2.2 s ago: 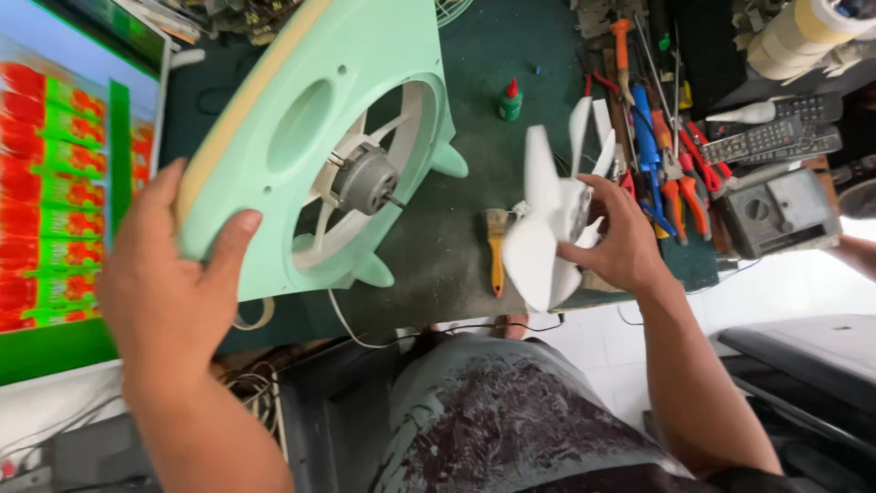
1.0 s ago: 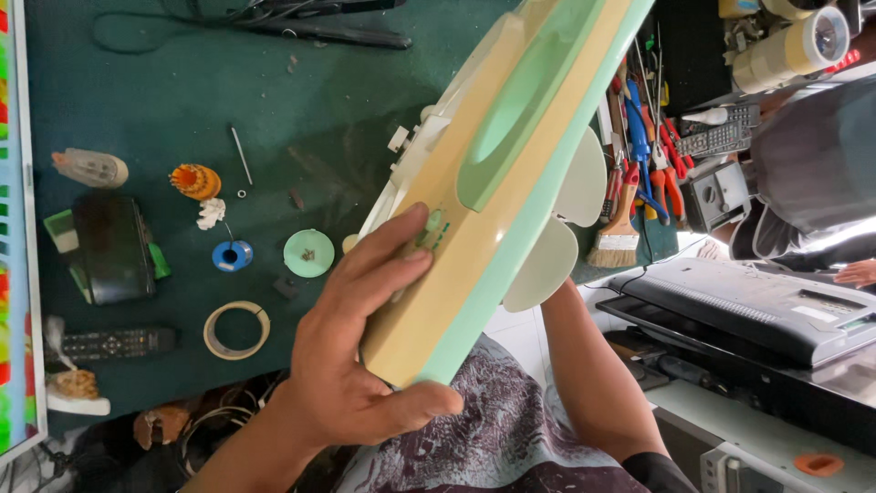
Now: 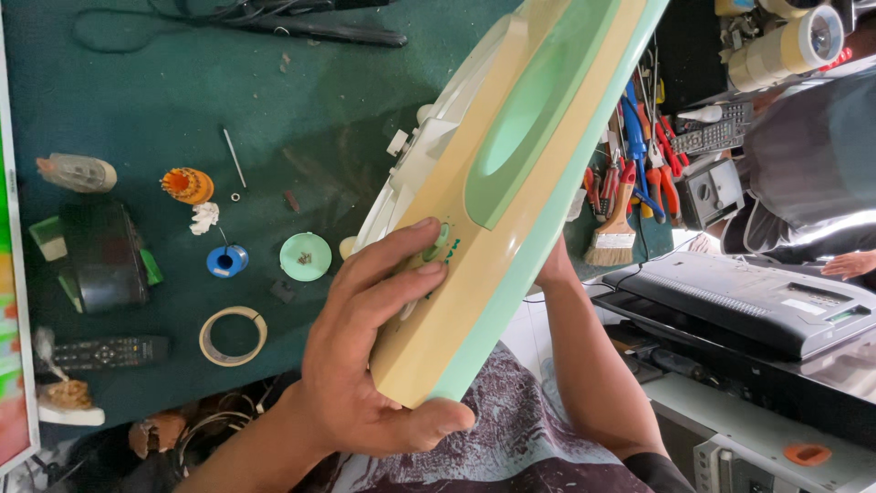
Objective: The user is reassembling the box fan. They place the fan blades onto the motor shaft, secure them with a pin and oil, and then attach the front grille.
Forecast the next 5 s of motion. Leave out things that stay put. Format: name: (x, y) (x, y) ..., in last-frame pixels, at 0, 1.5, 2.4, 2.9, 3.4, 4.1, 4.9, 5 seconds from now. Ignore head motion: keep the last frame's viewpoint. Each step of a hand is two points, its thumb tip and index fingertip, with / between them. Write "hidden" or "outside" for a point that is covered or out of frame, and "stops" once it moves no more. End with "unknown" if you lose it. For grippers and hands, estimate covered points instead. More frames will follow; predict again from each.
green and cream box fan housing: (509, 192) (506, 184) (493, 208) stops
green oil bottle with red nozzle: (544, 86) (544, 86) (544, 86) (544, 86) (544, 86) (544, 86) (594, 262) (621, 279)
small metal nut: (235, 197) (235, 197) (235, 197) (235, 197) hidden hidden (484, 309) (504, 293)
left hand: (469, 430)/(434, 276) (422, 152)/(433, 122) (355, 175)/(378, 136) (292, 288)/(292, 273) (244, 209)/(244, 209) (302, 363)/(300, 355) (485, 321)/(479, 307) (503, 307)/(500, 294)
right hand: (519, 215)/(503, 194) (471, 220)/(471, 201) (518, 231)/(511, 229) (504, 322)/(506, 315) (496, 338)/(495, 328) (535, 173)/(536, 168) (591, 289)/(592, 246) (613, 309)/(617, 269)

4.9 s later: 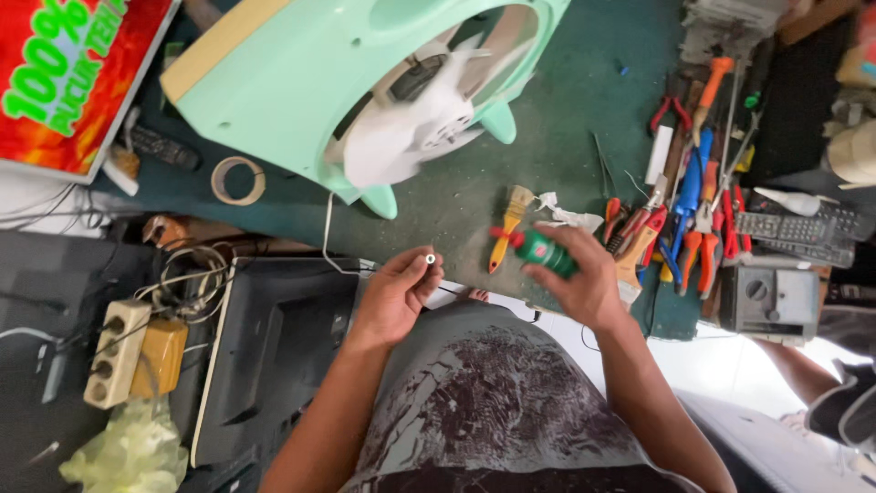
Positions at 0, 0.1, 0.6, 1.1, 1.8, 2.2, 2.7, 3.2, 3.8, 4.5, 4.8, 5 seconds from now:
green oil bottle with red nozzle: (542, 251) (549, 265) (526, 192) (494, 153) (496, 151) (494, 153) (495, 149) (493, 148) (493, 148) (570, 159) (583, 148) (580, 143)
small metal nut: (430, 259) (450, 248) (434, 261) (399, 271) (401, 264) (402, 264) (406, 263) (408, 259) (411, 256) (402, 260) (403, 252) (412, 247)
left hand: (423, 267)/(428, 257) (442, 258)/(448, 250) (429, 268)/(437, 262) (395, 279)/(403, 271) (397, 271)/(405, 263) (398, 271)/(405, 263) (401, 270)/(409, 263) (403, 266)/(411, 260) (406, 263)/(415, 257) (398, 269)/(405, 257) (397, 263)/(407, 249) (405, 259)/(414, 245)
right hand: (525, 274)/(547, 233) (525, 292)/(545, 249) (512, 213)/(528, 178) (491, 174)/(502, 139) (491, 170)/(500, 138) (490, 173)/(499, 141) (490, 168)/(499, 136) (488, 168)/(497, 137) (488, 169)/(497, 137) (564, 179)/(585, 157) (561, 157)/(598, 134) (554, 154)/(595, 130)

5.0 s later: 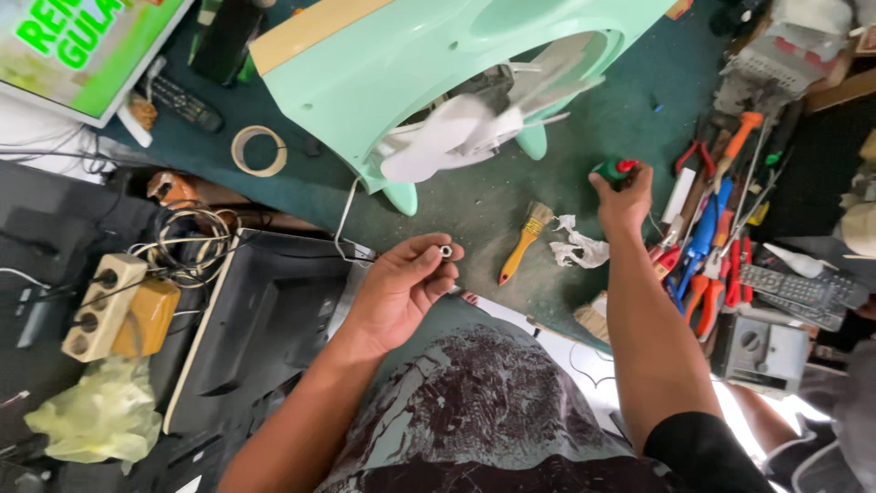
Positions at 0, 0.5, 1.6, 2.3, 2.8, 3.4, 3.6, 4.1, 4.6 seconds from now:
white fan blade: (472, 126) (472, 126) (472, 126) (472, 126) (492, 126) stops
small metal nut: (445, 251) (466, 245) (503, 154) (498, 155) (500, 151) (497, 152) (499, 154) (503, 159) (506, 162)
left hand: (436, 261)/(446, 248) (462, 252)/(469, 240) (391, 226)/(392, 205) (421, 237)/(406, 170) (423, 182)/(414, 138) (421, 177)/(413, 145) (420, 181)/(412, 144) (421, 186)/(414, 161) (420, 179)/(416, 156)
right hand: (586, 178)/(631, 161) (479, 270)/(495, 237) (498, 170)/(507, 165) (493, 169)/(504, 163) (500, 163)/(503, 162) (496, 167)/(496, 165) (504, 157)/(493, 166) (498, 169)/(510, 174) (494, 170)/(512, 169)

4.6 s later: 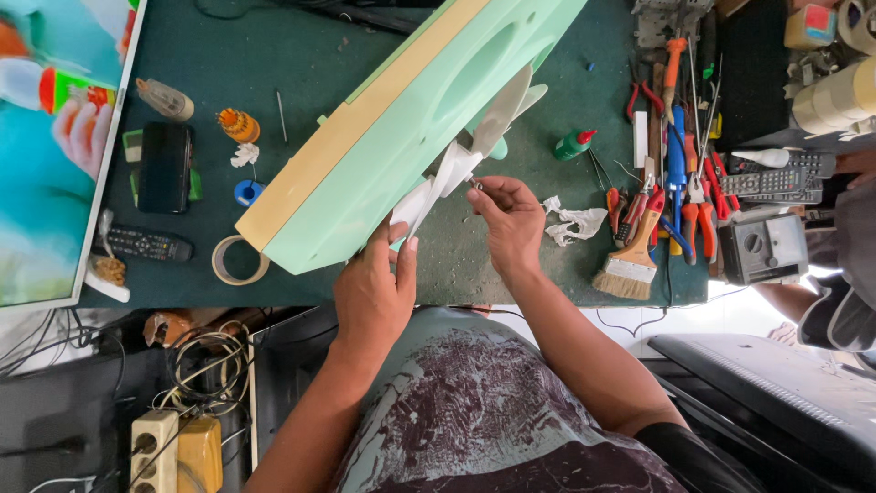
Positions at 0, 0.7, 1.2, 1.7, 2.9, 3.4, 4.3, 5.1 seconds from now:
white fan blade: (456, 164) (456, 165) (457, 165) (456, 165) (451, 168) (453, 167) (453, 165) (430, 168)
left hand: (416, 247)/(402, 225) (417, 247)/(402, 226) (416, 246)/(401, 223) (416, 248)/(402, 227) (414, 244)/(402, 225) (411, 247)/(392, 218) (425, 255)/(385, 216) (395, 249)/(374, 269)
right hand: (472, 200)/(487, 191) (472, 199)/(485, 187) (468, 199)/(480, 185) (469, 195)/(475, 187) (477, 227)/(468, 209) (481, 188)/(475, 186) (473, 182)/(460, 204) (490, 193)/(482, 205)

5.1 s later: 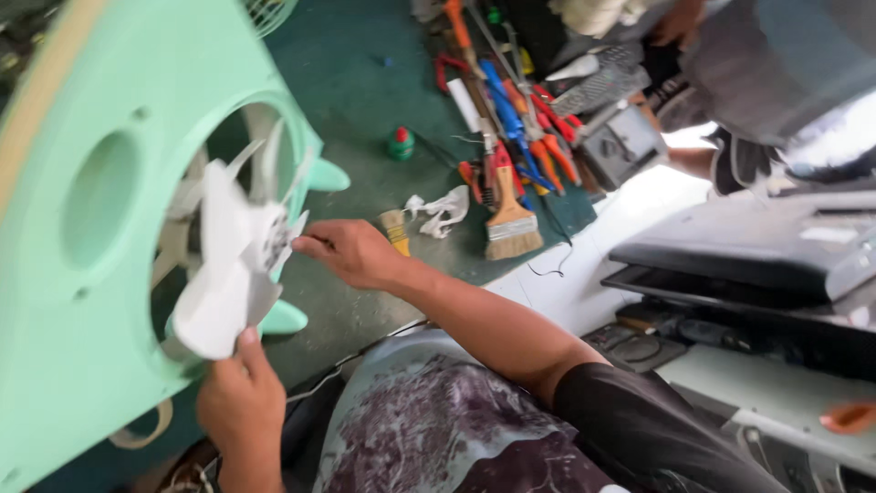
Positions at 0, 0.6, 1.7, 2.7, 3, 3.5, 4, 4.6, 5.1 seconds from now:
white fan blade: (249, 246) (245, 246) (237, 232) (241, 233) (250, 238) (228, 236) (231, 236) (242, 240) (253, 236)
orange-handled pliers: (545, 151) hidden (340, 239) (339, 245) (345, 249) (344, 243) (339, 248) stops
left hand: (250, 342)/(249, 368) (239, 356)/(242, 353) (234, 317)/(222, 292) (236, 320)/(226, 295) (245, 336)/(235, 315) (225, 320)/(217, 297) (225, 305)/(218, 279) (238, 330)/(245, 316) (249, 339)/(268, 326)
right hand: (306, 246)/(314, 255) (561, 162)/(566, 162) (359, 286)/(357, 256) (353, 284)/(361, 270) (356, 290)/(367, 280) (355, 287)/(362, 266) (349, 292)/(360, 270) (353, 290)/(372, 281) (350, 294)/(371, 290)

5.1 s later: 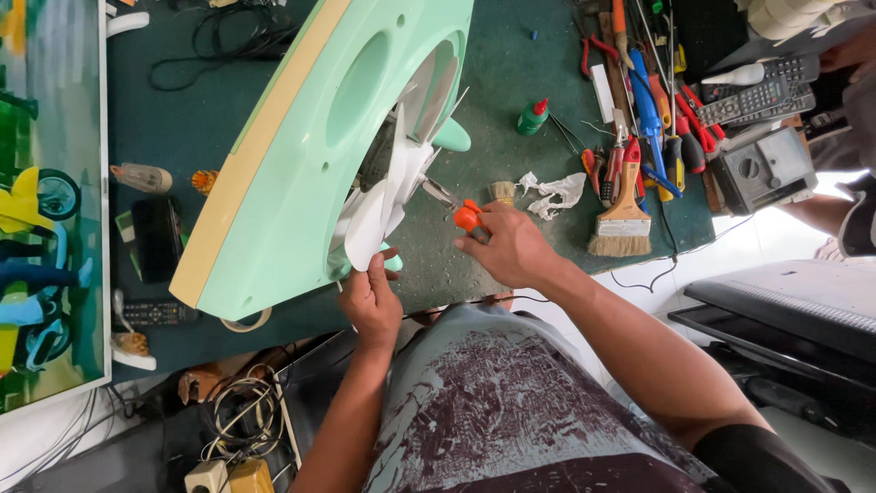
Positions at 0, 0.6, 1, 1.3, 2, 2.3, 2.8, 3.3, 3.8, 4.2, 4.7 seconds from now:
white fan blade: (404, 170) (403, 169) (400, 169) (400, 169) (401, 170) (402, 166) (404, 168) (405, 159) (385, 172) (385, 172) hidden
orange-handled pliers: (460, 210) (457, 209) (464, 206) (465, 201) (466, 209) (464, 204) (461, 212) (507, 203) (675, 161) (626, 140) hidden
left hand: (376, 262)/(392, 256) (383, 253)/(390, 244) (375, 260)/(382, 252) (376, 252)/(389, 258) (404, 275)/(340, 254) (371, 250)/(348, 229) (368, 255)/(363, 238) (375, 272)/(355, 254) (477, 338)/(466, 276) (395, 346)/(393, 322) (281, 291)/(279, 274)
right hand: (462, 249)/(481, 251) (464, 252)/(480, 254) (464, 248)/(477, 231) (470, 240)/(479, 220) (468, 238)/(485, 231) (467, 237)/(486, 232) (470, 252)/(480, 248) (506, 243)/(527, 241) (649, 187)/(670, 188) (631, 163)/(653, 150) (495, 186)/(503, 168)

